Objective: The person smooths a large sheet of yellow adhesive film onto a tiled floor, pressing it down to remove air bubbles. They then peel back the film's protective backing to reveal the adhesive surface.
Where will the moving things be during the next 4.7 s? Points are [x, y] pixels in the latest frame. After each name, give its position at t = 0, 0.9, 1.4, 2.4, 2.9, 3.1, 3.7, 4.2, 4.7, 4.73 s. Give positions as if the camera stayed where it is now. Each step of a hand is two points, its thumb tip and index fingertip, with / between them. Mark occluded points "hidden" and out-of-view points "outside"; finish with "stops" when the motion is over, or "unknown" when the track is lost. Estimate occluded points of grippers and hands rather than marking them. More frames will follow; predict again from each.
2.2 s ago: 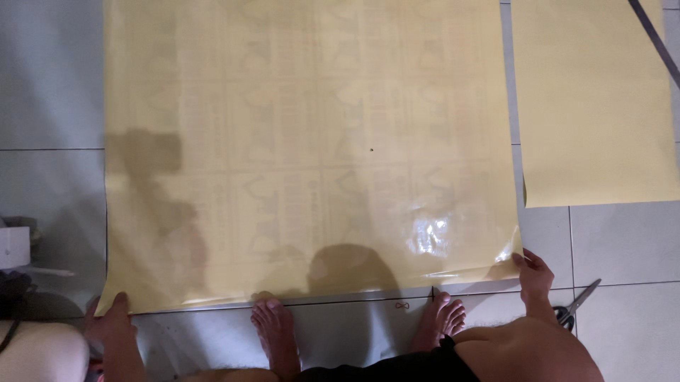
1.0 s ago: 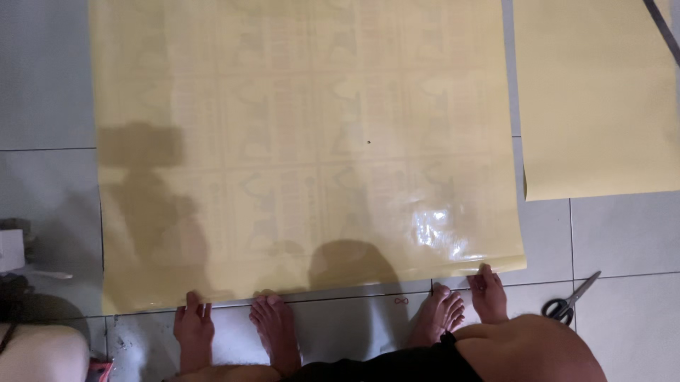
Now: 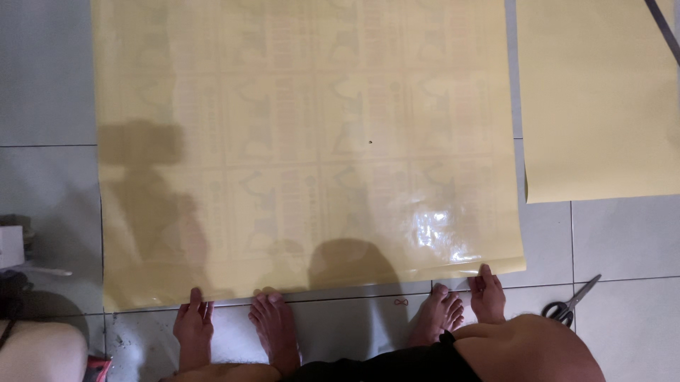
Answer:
left hand: [198, 293]/[193, 305] [144, 300]/[118, 284] [105, 290]/[105, 290] [113, 283]/[112, 284] [122, 293]/[98, 309] [139, 298]/[120, 311] [262, 179]/[256, 160] [317, 92]/[307, 77] [315, 93]/[308, 71] [315, 92]/[308, 70]
right hand: [486, 269]/[486, 278] [511, 276]/[527, 256] [516, 256]/[521, 259] [518, 253]/[520, 256] [518, 263]/[523, 262] [520, 262]/[527, 262] [402, 179]/[402, 167] [343, 155]/[337, 160] [409, 128]/[419, 108] [393, 120]/[401, 99]

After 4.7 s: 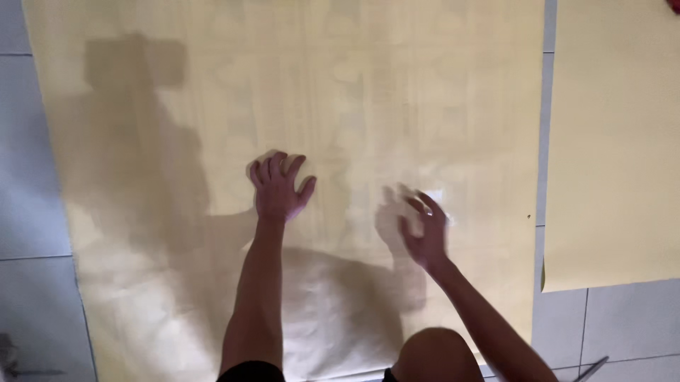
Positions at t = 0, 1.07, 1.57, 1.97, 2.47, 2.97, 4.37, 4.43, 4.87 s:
large glossy yellow adhesive film sheet: [305, 183] [305, 183] [305, 183] [318, 168] [311, 163] [309, 155] [314, 160] stops
left hand: [313, 182]/[303, 160] [301, 168]/[296, 140] outside outside outside outside [323, 195]/[316, 169] [322, 195]/[315, 171] [332, 194]/[322, 168]
right hand: [404, 220]/[414, 199] [345, 141]/[345, 114] [349, 142]/[351, 120] [353, 146]/[356, 129] [353, 147]/[357, 133] [356, 147]/[359, 133] [353, 142]/[361, 117] [356, 142]/[360, 120] [352, 160]/[365, 127]

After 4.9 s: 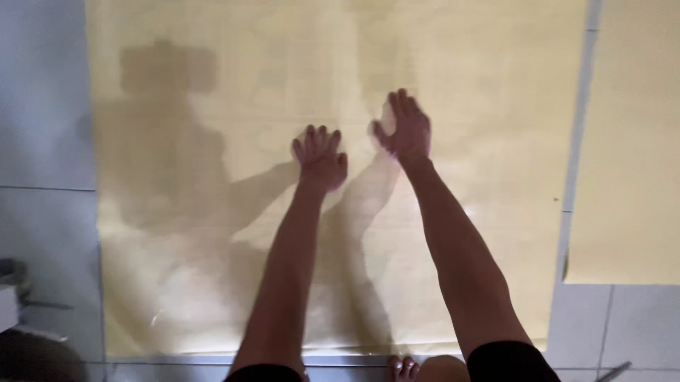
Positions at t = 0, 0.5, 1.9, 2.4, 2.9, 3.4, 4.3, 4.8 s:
left hand: [353, 158]/[345, 132] [334, 324]/[323, 297] [320, 331]/[301, 297] [252, 338]/[221, 316] stops
right hand: [377, 122]/[394, 89] [372, 337]/[376, 302] [391, 334]/[405, 299] [438, 336]/[459, 310] stops

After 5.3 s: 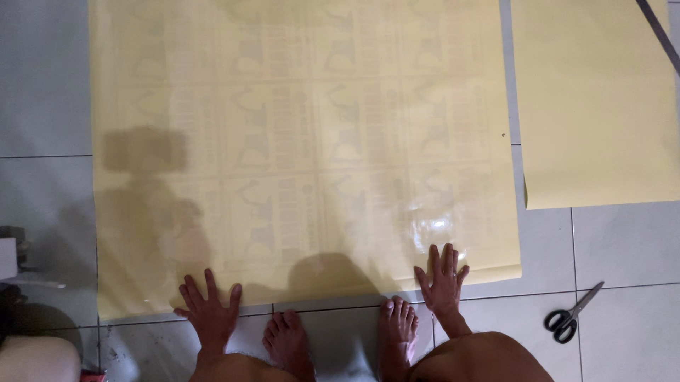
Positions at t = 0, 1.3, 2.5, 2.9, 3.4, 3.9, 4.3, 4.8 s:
left hand: [240, 293]/[208, 275] [291, 150]/[280, 123] [323, 88]/[315, 62] [322, 80]/[316, 56] [313, 33]/[309, 29] outside outside outside
right hand: [419, 274]/[434, 251] [364, 161]/[365, 137] [325, 97]/[328, 71] [325, 98]/[327, 69] [327, 99]/[329, 69] [328, 87]/[332, 66] [329, 88]/[332, 71] [330, 87]/[331, 74]

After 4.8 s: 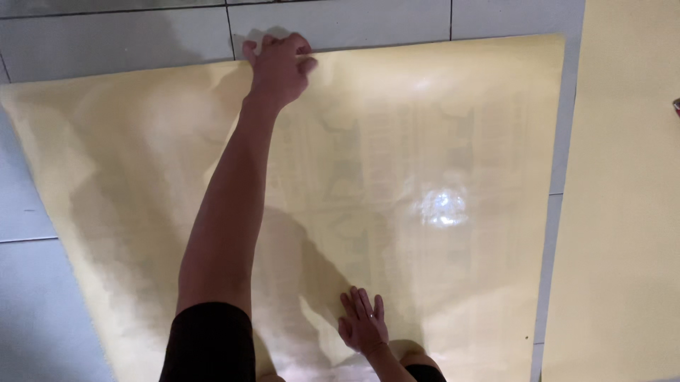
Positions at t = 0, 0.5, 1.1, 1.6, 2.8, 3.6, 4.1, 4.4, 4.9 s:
large glossy yellow adhesive film sheet: [310, 286] [314, 313] [306, 291] [317, 298] [329, 313] [319, 325] stops
left hand: [311, 69]/[312, 60] [312, 72]/[310, 69] [306, 78]/[300, 78] [308, 87]/[298, 84] [304, 95]/[297, 85] [305, 96]/[300, 87] stops
right hand: [341, 321]/[342, 298] [341, 346]/[342, 320] [351, 301]/[350, 288] [370, 99]/[373, 77] [367, 99]/[368, 75] [366, 100]/[366, 76] [368, 101]/[369, 79] stops

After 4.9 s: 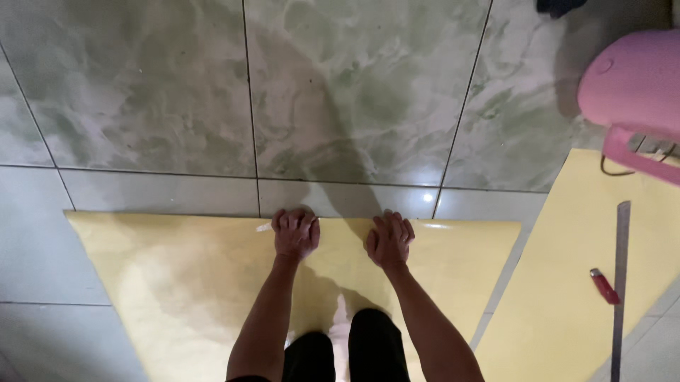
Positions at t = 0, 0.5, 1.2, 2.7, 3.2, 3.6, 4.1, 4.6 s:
large glossy yellow adhesive film sheet: [306, 346] [312, 346] [288, 341] [269, 355] [280, 333] [285, 335] [301, 360] [333, 358]
left hand: [320, 222]/[315, 219] [321, 222]/[316, 216] [319, 225]/[315, 221] [105, 198]/[105, 188] unknown
right hand: [370, 231]/[374, 216] [371, 231]/[374, 215] [374, 233]/[377, 218] [437, 227]/[444, 215] [498, 217]/[530, 217] [517, 219]/[529, 245] [514, 223]/[520, 223] [498, 227]/[525, 225]

